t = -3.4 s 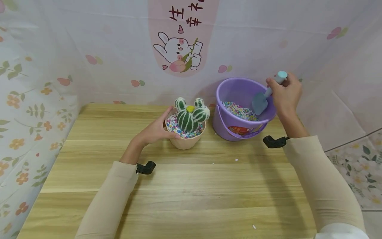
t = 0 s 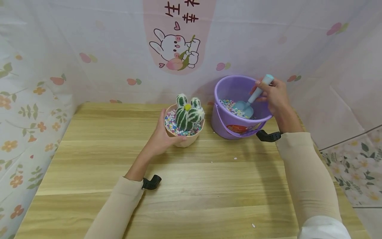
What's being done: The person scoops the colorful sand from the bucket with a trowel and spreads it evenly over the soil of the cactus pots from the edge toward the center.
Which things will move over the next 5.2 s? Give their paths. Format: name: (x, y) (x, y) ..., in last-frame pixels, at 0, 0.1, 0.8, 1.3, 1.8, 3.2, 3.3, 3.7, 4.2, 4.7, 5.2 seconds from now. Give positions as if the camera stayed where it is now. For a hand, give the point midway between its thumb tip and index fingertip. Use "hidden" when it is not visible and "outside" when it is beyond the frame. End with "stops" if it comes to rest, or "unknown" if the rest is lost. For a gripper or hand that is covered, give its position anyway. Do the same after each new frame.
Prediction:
light blue trowel: (252, 98) (252, 98) (253, 98) (253, 97) (254, 94) (253, 91) (254, 91) (255, 92) (257, 94) (248, 99) (241, 104)
right hand: (259, 83) (259, 83) (262, 80) (265, 78) (269, 75) (278, 73) (279, 73) (286, 75) (288, 80) (279, 85) (270, 90)

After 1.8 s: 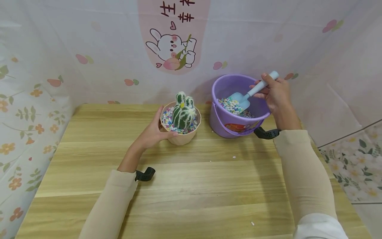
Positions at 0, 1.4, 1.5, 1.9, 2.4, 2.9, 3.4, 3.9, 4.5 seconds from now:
light blue trowel: (251, 93) (251, 89) (251, 89) (253, 90) (254, 92) (245, 97) (239, 103) (234, 109) (229, 114)
right hand: (266, 73) (274, 71) (276, 71) (283, 73) (285, 78) (276, 83) (267, 88) (261, 95) (255, 102)

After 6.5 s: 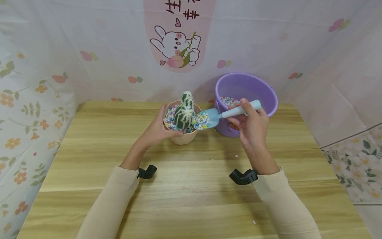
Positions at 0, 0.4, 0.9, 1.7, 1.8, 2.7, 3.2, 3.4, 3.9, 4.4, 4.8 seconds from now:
light blue trowel: (225, 115) (226, 113) (227, 112) (228, 110) (228, 110) (229, 108) (228, 105) (227, 105) (224, 104) (223, 104) (227, 102)
right hand: (245, 100) (245, 99) (247, 97) (248, 94) (248, 94) (248, 93) (246, 92) (244, 91) (241, 91) (239, 92) (245, 88)

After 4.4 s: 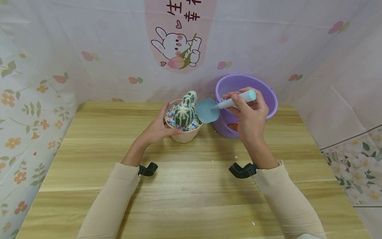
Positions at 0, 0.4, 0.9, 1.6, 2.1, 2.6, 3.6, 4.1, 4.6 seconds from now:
light blue trowel: (223, 105) (227, 103) (242, 92) (260, 82) (263, 85) (259, 87) (250, 89) (244, 90) (243, 90)
right hand: (239, 93) (245, 90) (264, 75) (285, 65) (283, 68) (274, 70) (258, 73) (249, 79) (248, 79)

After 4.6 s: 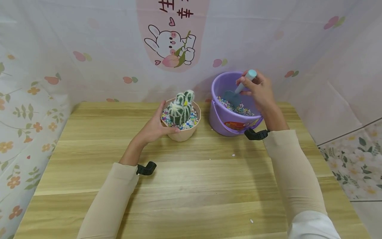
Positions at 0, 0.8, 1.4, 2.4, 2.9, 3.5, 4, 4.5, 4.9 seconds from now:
light blue trowel: (239, 88) (244, 91) (246, 92) (245, 90) (248, 87) (250, 87) (248, 89) (240, 94) (233, 95)
right hand: (244, 77) (252, 72) (259, 72) (265, 72) (271, 71) (277, 73) (276, 74) (268, 77) (260, 77)

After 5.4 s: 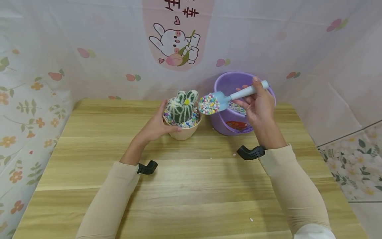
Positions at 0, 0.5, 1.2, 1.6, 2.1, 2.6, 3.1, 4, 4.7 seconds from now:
light blue trowel: (233, 96) (231, 95) (230, 95) (230, 94) (231, 92) (232, 91) (231, 90) stops
right hand: (256, 77) (254, 76) (252, 73) (254, 73) (254, 72) (255, 72) (253, 70) (250, 70) (249, 69)

